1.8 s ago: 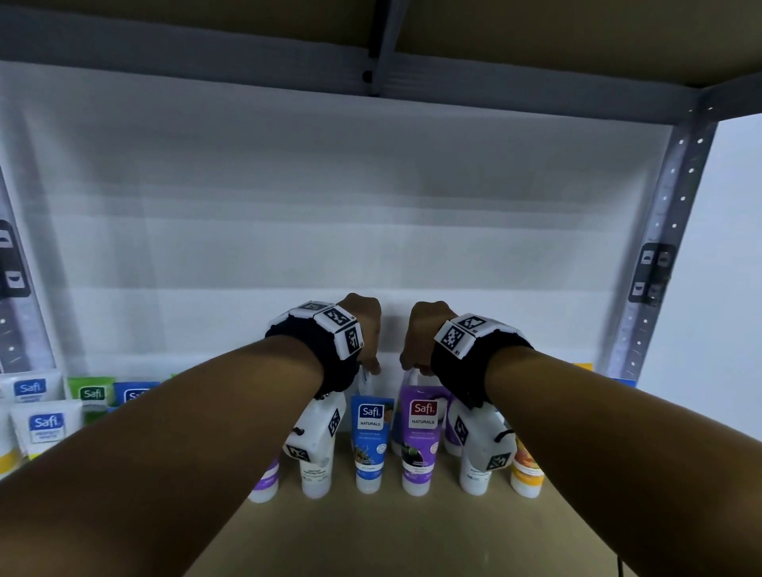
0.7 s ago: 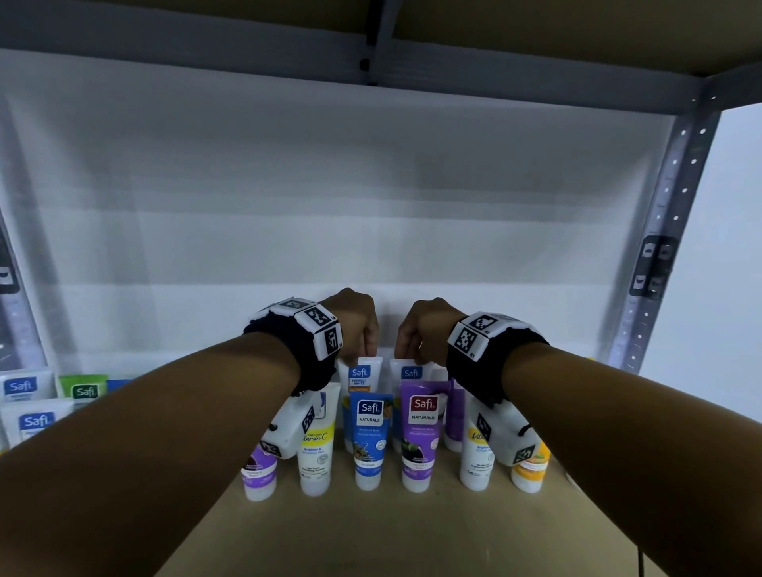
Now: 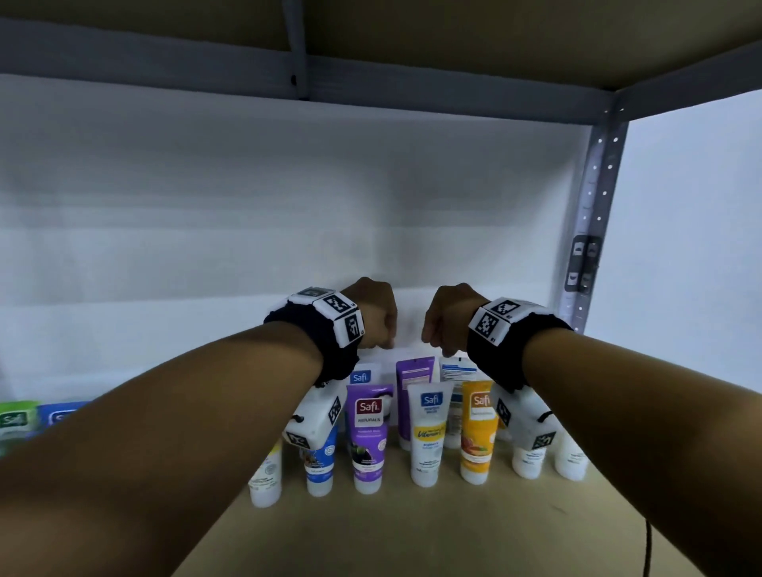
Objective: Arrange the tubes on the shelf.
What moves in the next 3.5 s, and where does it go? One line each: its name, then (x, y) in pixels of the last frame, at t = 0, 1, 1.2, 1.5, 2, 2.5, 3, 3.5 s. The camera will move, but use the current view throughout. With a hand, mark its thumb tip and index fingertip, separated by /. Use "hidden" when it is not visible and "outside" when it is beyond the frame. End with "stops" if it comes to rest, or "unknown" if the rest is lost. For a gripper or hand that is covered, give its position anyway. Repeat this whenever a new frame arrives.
purple Safi tube: (410, 387) (410, 387) (416, 387) (419, 382) (428, 377) (415, 378) (417, 385) (417, 386)
white Safi tube: (456, 381) (456, 381) (458, 392) (461, 394) (462, 396) (461, 395) (462, 397) (467, 396)
left hand: (390, 341)/(389, 337) (410, 351)/(422, 354) (410, 347)/(423, 355) (412, 342)/(425, 357) (442, 354)/(418, 338) (412, 350)/(413, 345) (412, 348)/(415, 348) (414, 363)/(421, 357)
right hand: (443, 344)/(428, 340) (467, 351)/(456, 347) (466, 350)/(456, 346) (468, 347)/(458, 354) (442, 355)/(470, 343) (453, 362)/(459, 345) (457, 358)/(449, 352) (464, 357)/(447, 356)

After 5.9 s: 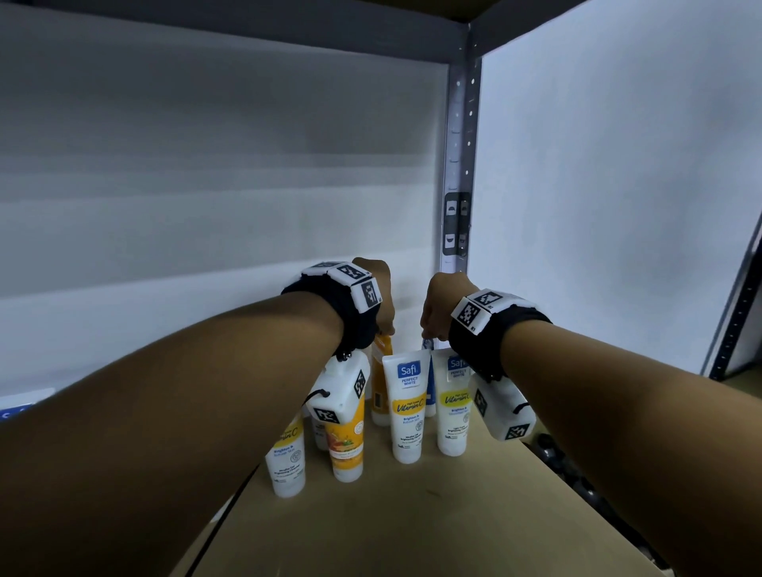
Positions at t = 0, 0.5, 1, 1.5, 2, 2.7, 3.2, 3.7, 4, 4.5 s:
orange Safi tube: hidden (377, 371) (376, 353) (341, 260) (16, 388) outside outside outside outside hidden
blue Safi tube: (429, 363) (428, 356) (427, 348) (410, 271) (246, 388) outside outside outside outside hidden

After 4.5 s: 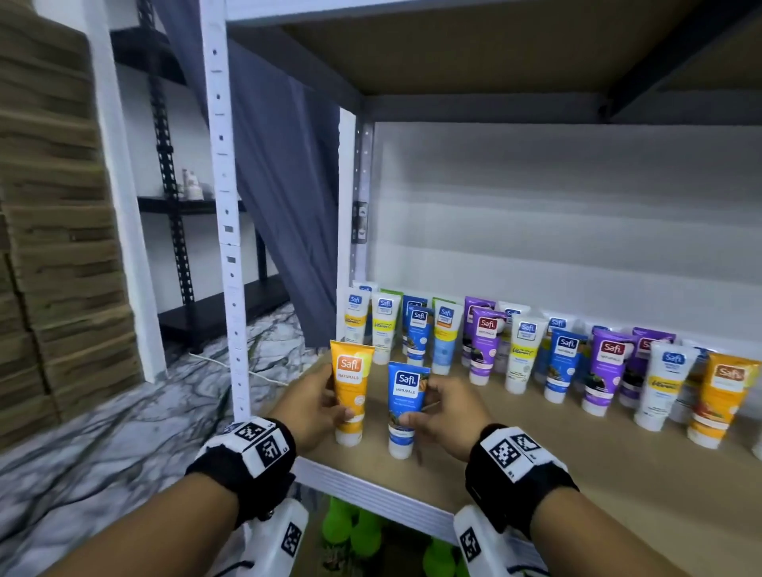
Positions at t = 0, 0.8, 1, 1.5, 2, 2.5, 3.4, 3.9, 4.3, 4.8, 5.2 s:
orange Safi tube: (350, 391) (322, 360) (317, 351) (314, 346) (314, 345) (318, 352) stops
blue Safi tube: (405, 409) (394, 407) (395, 407) (394, 407) (394, 408) hidden hidden hidden hidden (417, 368) (417, 368)
left hand: (355, 409)/(357, 381) (327, 384)/(315, 366) (317, 372)/(307, 357) (315, 367)/(304, 350) (316, 366)/(303, 349) unknown

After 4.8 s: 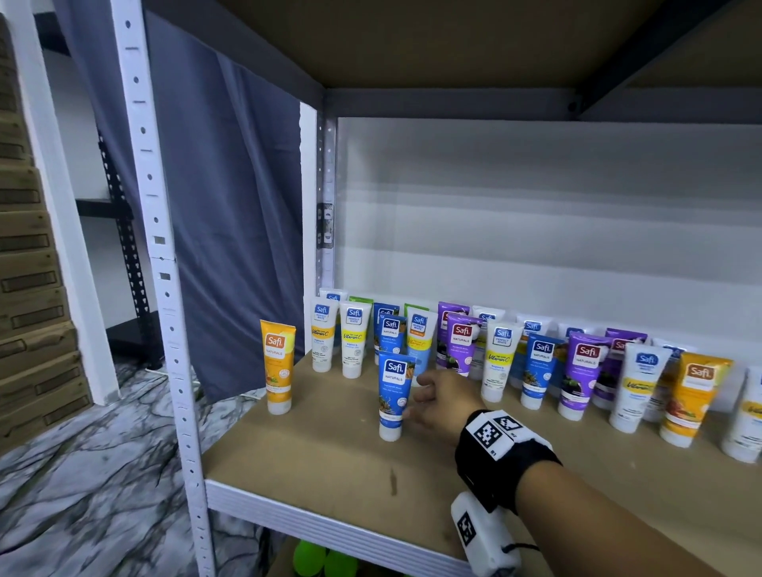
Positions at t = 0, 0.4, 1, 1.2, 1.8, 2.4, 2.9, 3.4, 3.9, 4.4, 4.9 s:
blue Safi tube: (538, 371) (538, 371) (538, 371) (538, 371) (555, 362) (522, 320) (386, 424) (360, 446) (360, 440) (321, 437) (274, 427)
purple Safi tube: (581, 376) (581, 376) (581, 376) (581, 376) (592, 365) (591, 323) (469, 416) (423, 445) (424, 442) (376, 428) (327, 389)

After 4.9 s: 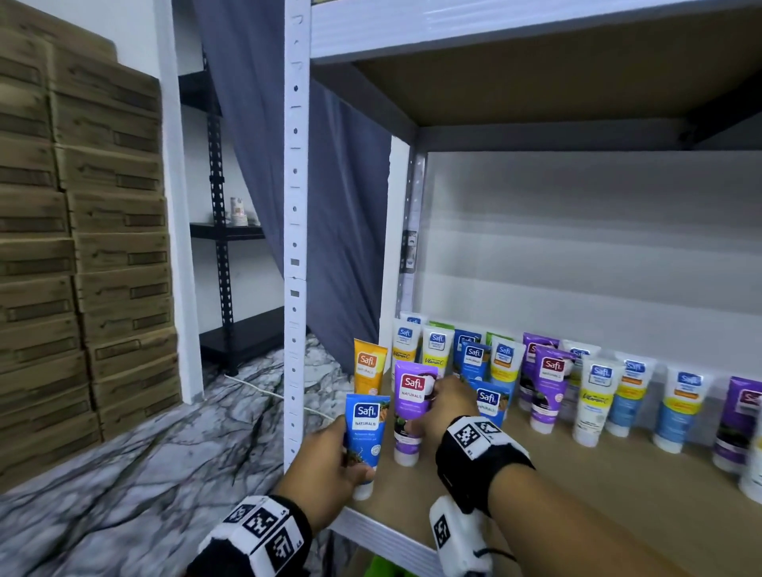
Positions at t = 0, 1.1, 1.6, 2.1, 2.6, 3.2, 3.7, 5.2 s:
blue Safi tube: (364, 444) (365, 443) (422, 457) hidden hidden hidden hidden (528, 439)
purple Safi tube: (412, 412) (402, 394) (413, 398) stops
left hand: (371, 472)/(372, 433) (370, 474)/(369, 437) (427, 496)/(428, 457) unknown
right hand: (407, 421)/(420, 397) (391, 407)/(411, 385) (441, 497)/(457, 472) unknown

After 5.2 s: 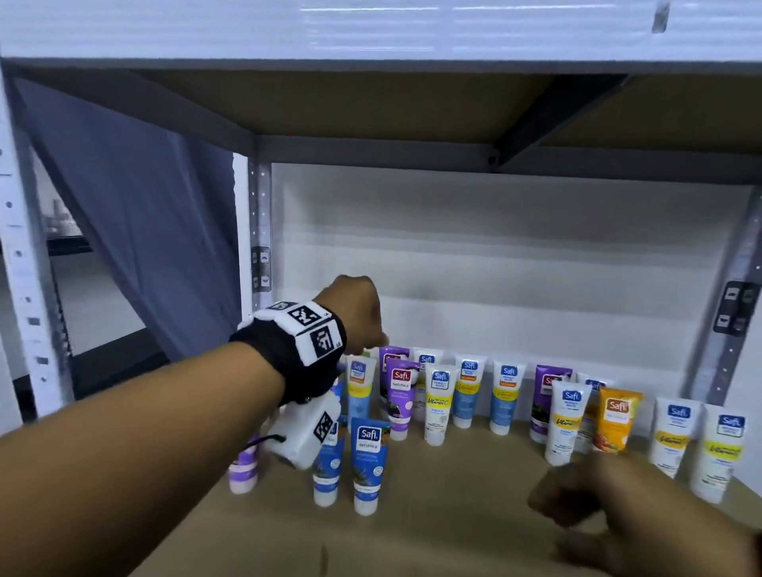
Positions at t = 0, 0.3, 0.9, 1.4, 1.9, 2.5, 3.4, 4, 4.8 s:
purple Safi tube: (400, 399) (400, 399) (400, 398) (407, 354) (382, 344) (324, 515) (320, 528) (286, 473) (290, 442)
white and yellow Safi Vitamin C tube: (438, 403) (438, 403) (438, 403) (445, 363) (442, 358) (401, 524) (394, 538) (374, 524) (375, 526)

